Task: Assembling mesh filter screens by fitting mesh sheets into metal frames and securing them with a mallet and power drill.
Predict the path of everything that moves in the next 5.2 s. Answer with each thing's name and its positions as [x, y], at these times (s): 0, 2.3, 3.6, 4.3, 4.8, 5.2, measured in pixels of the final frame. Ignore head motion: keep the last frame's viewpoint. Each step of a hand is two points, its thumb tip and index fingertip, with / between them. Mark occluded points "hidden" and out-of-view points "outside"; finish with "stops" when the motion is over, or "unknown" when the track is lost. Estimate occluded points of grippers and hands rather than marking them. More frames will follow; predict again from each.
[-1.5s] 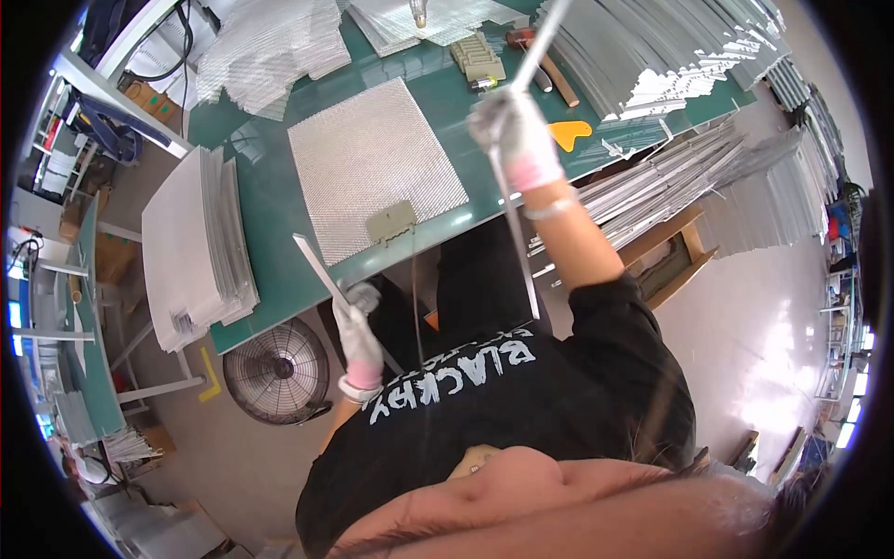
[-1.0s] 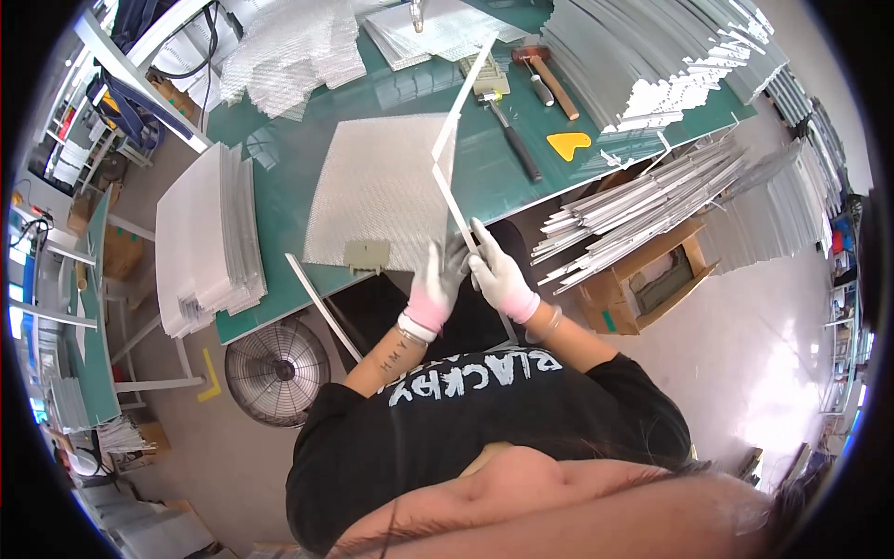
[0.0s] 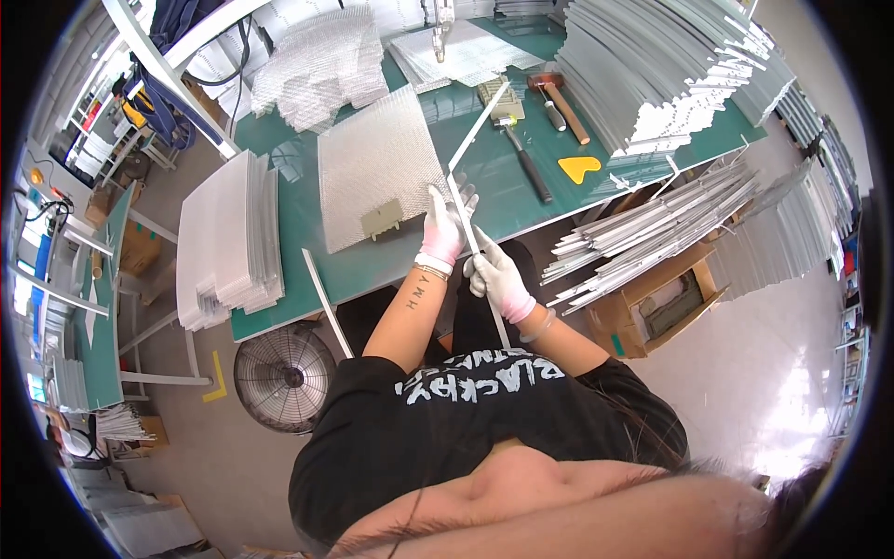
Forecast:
layered mesh panel with latch: [380, 166] [366, 193] [356, 101] [374, 151] [378, 161] [379, 163]
bent aluminum frame strip: [465, 224] [527, 200] [493, 123] [493, 124] stops
left hand: [428, 184]/[450, 172] [332, 305]/[331, 283] [313, 214]/[304, 198] [321, 214]/[312, 201] [363, 230]/[310, 218] [365, 241]/[314, 233]
right hand: [477, 257]/[475, 230] [491, 242]/[478, 219] [464, 145]/[459, 126] [462, 154]/[462, 141] [447, 185]/[468, 141] [448, 198]/[470, 154]

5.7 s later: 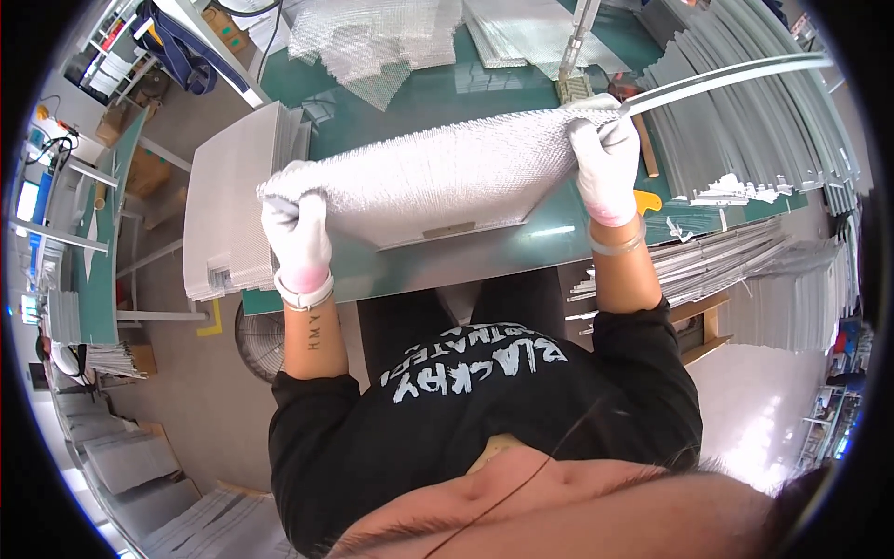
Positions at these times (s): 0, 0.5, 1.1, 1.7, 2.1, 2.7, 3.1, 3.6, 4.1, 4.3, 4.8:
layered mesh panel with latch: [444, 179] [467, 318] [462, 281] [449, 219] [468, 320] [440, 170] [438, 160] [432, 157] [438, 168] [434, 171] [437, 163]
bent aluminum frame strip: [552, 193] [555, 245] [552, 216] [617, 164] [552, 235] [554, 171] [550, 179] [551, 186] [551, 189] [547, 188] [554, 181]
left hand: [315, 188]/[316, 183] [414, 280]/[434, 241] [419, 231]/[433, 240] [330, 274]/[348, 258] [402, 286]/[420, 257] [331, 195]/[306, 170] [340, 177]/[298, 156] [398, 235]/[360, 233] [352, 204]/[327, 171] [306, 180]/[298, 177] [317, 164]/[312, 153]
right hand: [568, 121]/[567, 109] [615, 331]/[603, 314] [621, 287]/[600, 262] [597, 183]/[586, 174] [610, 296]/[602, 289] [579, 127]/[576, 119] [565, 118]/[573, 129] [558, 116]/[579, 141] [565, 120]/[580, 143] [562, 124]/[561, 125] [572, 121]/[584, 63]

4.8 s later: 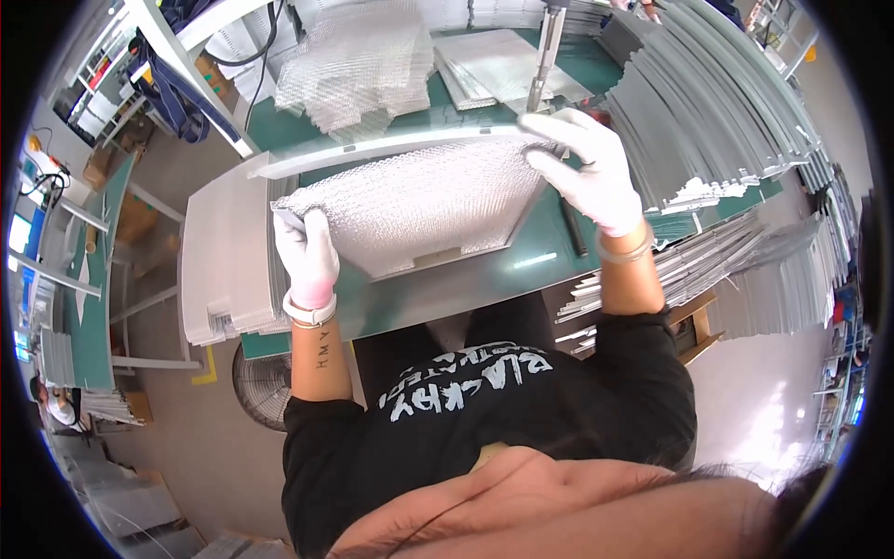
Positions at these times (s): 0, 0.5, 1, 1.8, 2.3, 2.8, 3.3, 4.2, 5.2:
layered mesh panel with latch: [423, 203] [424, 221] [399, 216] [403, 206] [354, 218] [401, 199] [398, 201] [395, 199] [375, 200]
bent aluminum frame strip: [528, 210] [528, 225] [517, 222] [516, 217] [355, 196] [399, 153] [398, 156] [395, 153] [333, 195]
black-handled mallet with yellow-green tip: [573, 226] [573, 226] [573, 226] [573, 226] [564, 195] [745, 159] [597, 216] [576, 213] [576, 213]
orange power drill with gray screw feeder: [550, 42] [550, 42] [550, 42] [550, 42] [550, 42] [550, 42] [550, 42] [543, 33] [483, 77]
left hand: [313, 209]/[308, 199] [342, 210]/[325, 192] [328, 179]/[283, 165] [307, 180]/[287, 161] [523, 208]/[549, 199] [545, 185]/[517, 174] [542, 187]/[516, 174] [542, 178]/[522, 173] [537, 189]/[532, 170]
right hand: [539, 153]/[545, 101] [481, 177]/[437, 161] [459, 161]/[391, 146] [477, 136]/[431, 108] [575, 222]/[579, 199] [692, 236]/[714, 185] [616, 263]/[608, 220] outside outside/[496, 5]

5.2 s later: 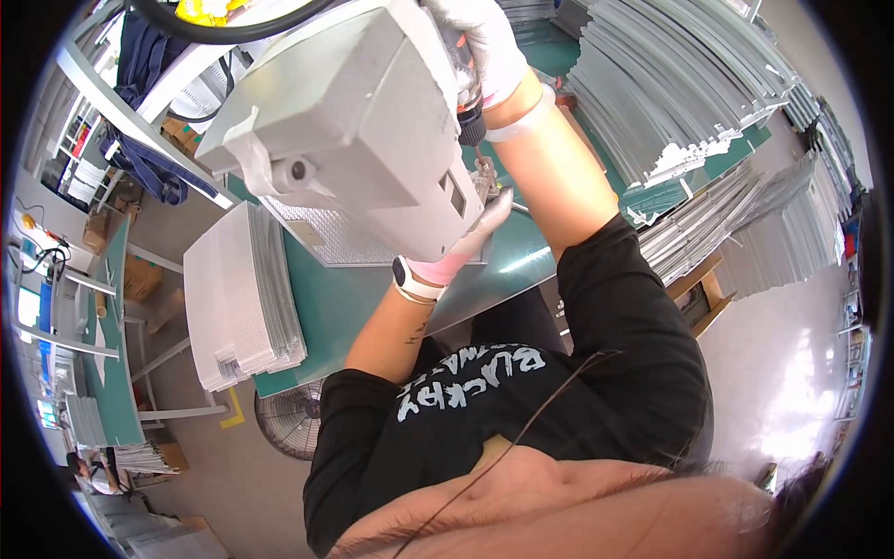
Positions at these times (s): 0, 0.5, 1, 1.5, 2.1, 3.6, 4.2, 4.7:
layered mesh panel with latch: [339, 238] [364, 223] [362, 226] [360, 227] hidden [349, 238] [394, 310] [424, 388]
bent aluminum frame strip: [300, 240] [361, 184] [357, 187] [355, 189] hidden [321, 206] [451, 283] [391, 317]
orange power drill with gray screw feeder: [398, 105] [499, 56] [476, 54] [448, 58] [401, 103] [434, 97] [473, 108] [546, 164]
left hand: [497, 194]/[487, 177] [496, 190]/[494, 180] [496, 194]/[493, 176] [495, 195]/[494, 178] [497, 196]/[488, 184] [484, 233]/[473, 226] [411, 375]/[417, 359] [549, 315]/[497, 206]
right hand: outside/[391, 29] outside outside outside [382, 14]/[334, 39] outside [502, 1]/[414, 15] [576, 121]/[465, 111]

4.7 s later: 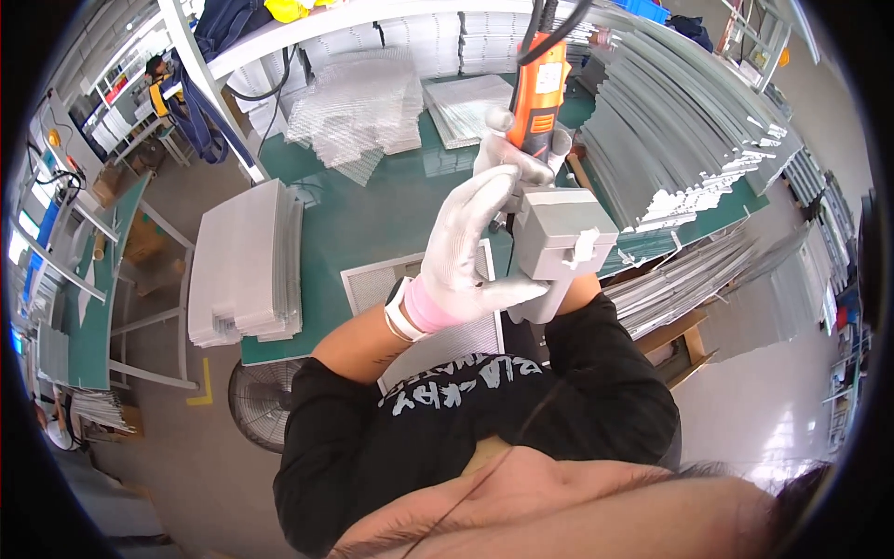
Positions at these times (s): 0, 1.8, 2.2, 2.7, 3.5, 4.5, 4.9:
layered mesh panel with latch: [426, 328] [481, 343] [485, 343] [484, 355] [438, 313] [430, 306] [432, 306]
bent aluminum frame strip: [412, 260] [476, 323] [481, 325] [487, 343] [503, 298] [500, 303] [507, 313]
black-handled mallet with yellow-green tip: [532, 227] [532, 227] [532, 227] [532, 227] [532, 227] [435, 232] [409, 222]
orange power drill with gray screw feeder: [548, 161] [454, 182] [452, 185] [479, 214] [487, 111] [518, 45] [518, 45]
left hand: [539, 289]/[510, 177] [453, 333]/[440, 323] [456, 337]/[444, 325] [464, 350]/[466, 329] [426, 266]/[412, 248] [359, 387]/[381, 383] [369, 395]/[391, 393]
right hand: [574, 139]/[497, 116] [532, 150]/[502, 145] [468, 166]/[456, 152] [494, 204]/[469, 173] [540, 18]/[501, 9] [458, 255]/[442, 232] [438, 247]/[418, 221]

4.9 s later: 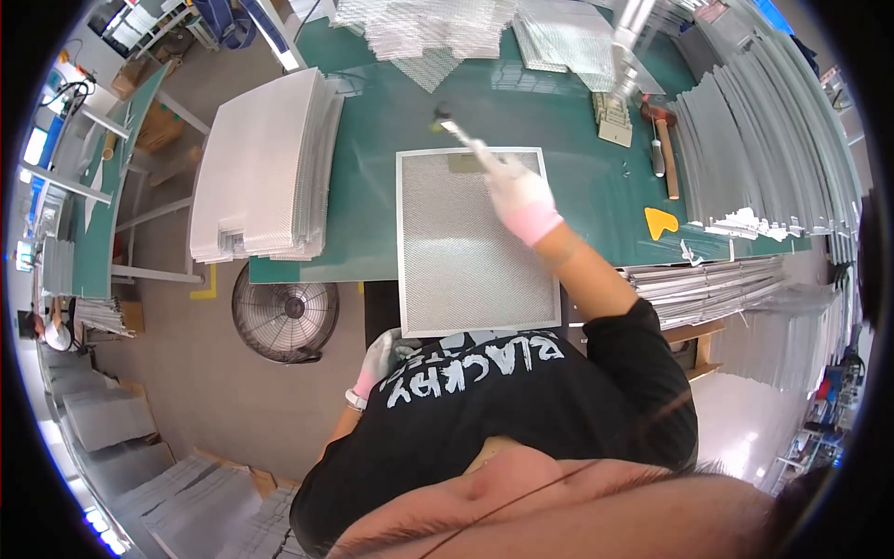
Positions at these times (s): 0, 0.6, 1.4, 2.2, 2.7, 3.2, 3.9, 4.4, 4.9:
layered mesh panel with latch: [475, 242] [479, 232] [483, 186] [479, 222] [564, 237] hidden hidden hidden hidden
bent aluminum frame strip: [556, 273] [554, 230] [556, 192] [555, 225] [636, 192] hidden hidden hidden hidden
black-handled mallet with yellow-green tip: [475, 147] [570, 162] [573, 192] [612, 194] [630, 196] [657, 201] [657, 201] hidden hidden
fine mesh sheet with notch: hidden hidden hidden [264, 159] [264, 159] [247, 152] [238, 142] [424, 202] [454, 189]
coarse expanded mesh sheet: hidden hidden hidden [438, 40] [438, 40] [438, 40] [438, 40] outside outside
left hand: [387, 330]/[409, 328] [414, 329]/[420, 316] [400, 294]/[404, 280] [472, 306]/[468, 301] [335, 239]/[304, 212] [273, 207]/[236, 207] [319, 331]/[258, 264] [455, 302]/[436, 267] [432, 236]/[421, 197]
right hand: [500, 180]/[483, 145] [580, 197]/[574, 162] [594, 228]/[591, 196] [608, 224]/[605, 191] [670, 268]/[672, 234] unknown

